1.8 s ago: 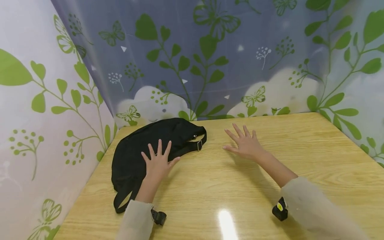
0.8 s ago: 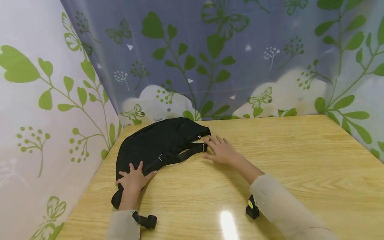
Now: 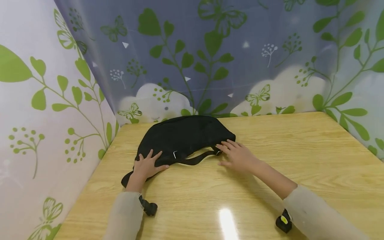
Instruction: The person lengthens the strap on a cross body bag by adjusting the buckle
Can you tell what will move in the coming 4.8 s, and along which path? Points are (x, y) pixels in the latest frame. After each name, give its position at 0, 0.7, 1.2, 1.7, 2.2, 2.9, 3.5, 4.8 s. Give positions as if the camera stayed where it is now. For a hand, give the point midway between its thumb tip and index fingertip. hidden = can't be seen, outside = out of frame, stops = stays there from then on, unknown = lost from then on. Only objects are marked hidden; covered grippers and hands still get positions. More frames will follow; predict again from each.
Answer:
black cross body bag with adjustable strap: (178, 138) (189, 141) (199, 139) (208, 138) (216, 137) stops
right hand: (217, 152) (229, 143) unknown

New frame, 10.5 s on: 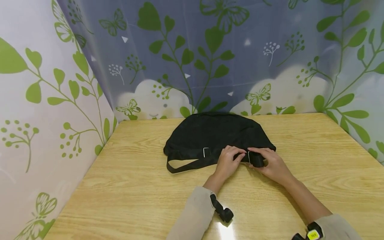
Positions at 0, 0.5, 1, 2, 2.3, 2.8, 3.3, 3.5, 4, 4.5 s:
right hand: (248, 156) (248, 157) (251, 155) (252, 154) (253, 153) (258, 152) (261, 150) (258, 151) (247, 148) (247, 150)

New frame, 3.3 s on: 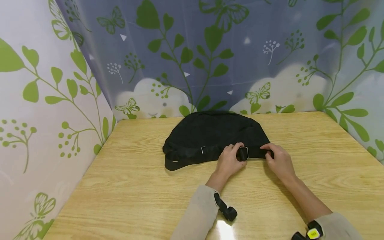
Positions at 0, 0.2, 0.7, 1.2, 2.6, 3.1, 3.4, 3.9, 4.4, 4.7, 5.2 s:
right hand: (261, 149) (258, 150) (247, 147) (247, 149) (255, 147) (253, 148) (253, 148) (257, 146) (260, 145) (249, 145) (244, 149)

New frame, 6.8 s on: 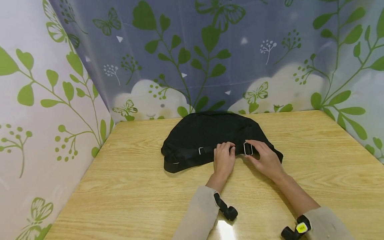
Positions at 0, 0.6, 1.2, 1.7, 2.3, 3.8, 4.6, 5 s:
left hand: (232, 145) (236, 146) (237, 146) (235, 146) (233, 145) (243, 151) (243, 152) (239, 149)

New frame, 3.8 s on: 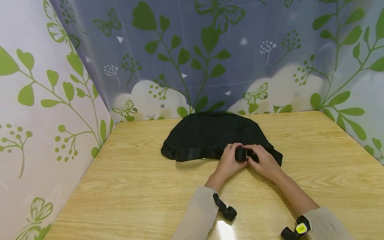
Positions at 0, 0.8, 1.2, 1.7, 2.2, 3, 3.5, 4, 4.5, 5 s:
left hand: (242, 152) (243, 153) (239, 149) (243, 153) (241, 151) (243, 151) (243, 152) (239, 152) (238, 149) (235, 148)
right hand: (243, 151) (245, 151) (253, 149) (244, 151) (250, 151) (246, 149) (249, 149) (241, 151) stops

